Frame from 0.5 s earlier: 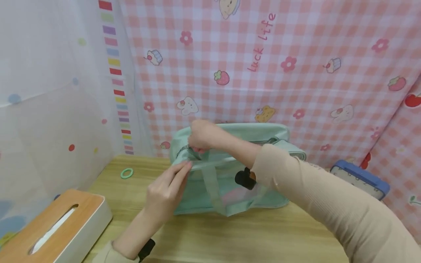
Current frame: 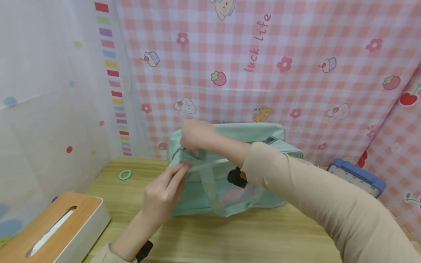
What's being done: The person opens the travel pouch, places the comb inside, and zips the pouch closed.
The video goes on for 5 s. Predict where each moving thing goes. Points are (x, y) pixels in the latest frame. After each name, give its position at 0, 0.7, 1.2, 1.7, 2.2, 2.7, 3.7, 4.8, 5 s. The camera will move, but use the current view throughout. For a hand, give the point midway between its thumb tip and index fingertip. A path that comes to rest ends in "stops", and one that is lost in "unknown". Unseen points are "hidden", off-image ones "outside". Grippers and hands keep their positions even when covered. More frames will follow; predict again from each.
left hand: (188, 167) (187, 168) (188, 167) (178, 143) (176, 142) (190, 159) (187, 161) stops
right hand: (189, 144) (190, 146) (192, 148) (184, 137) (187, 137) (190, 137) (202, 147) (236, 139) (236, 138)

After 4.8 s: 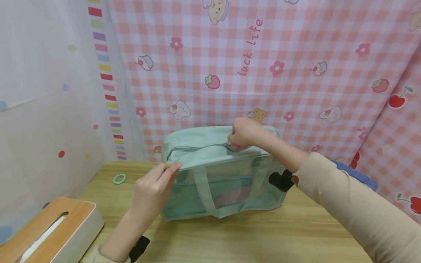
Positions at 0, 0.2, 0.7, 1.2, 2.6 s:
left hand: (181, 165) (180, 166) (181, 165) (181, 163) (184, 153)
right hand: (230, 142) (230, 141) (240, 139) (267, 132) (298, 176)

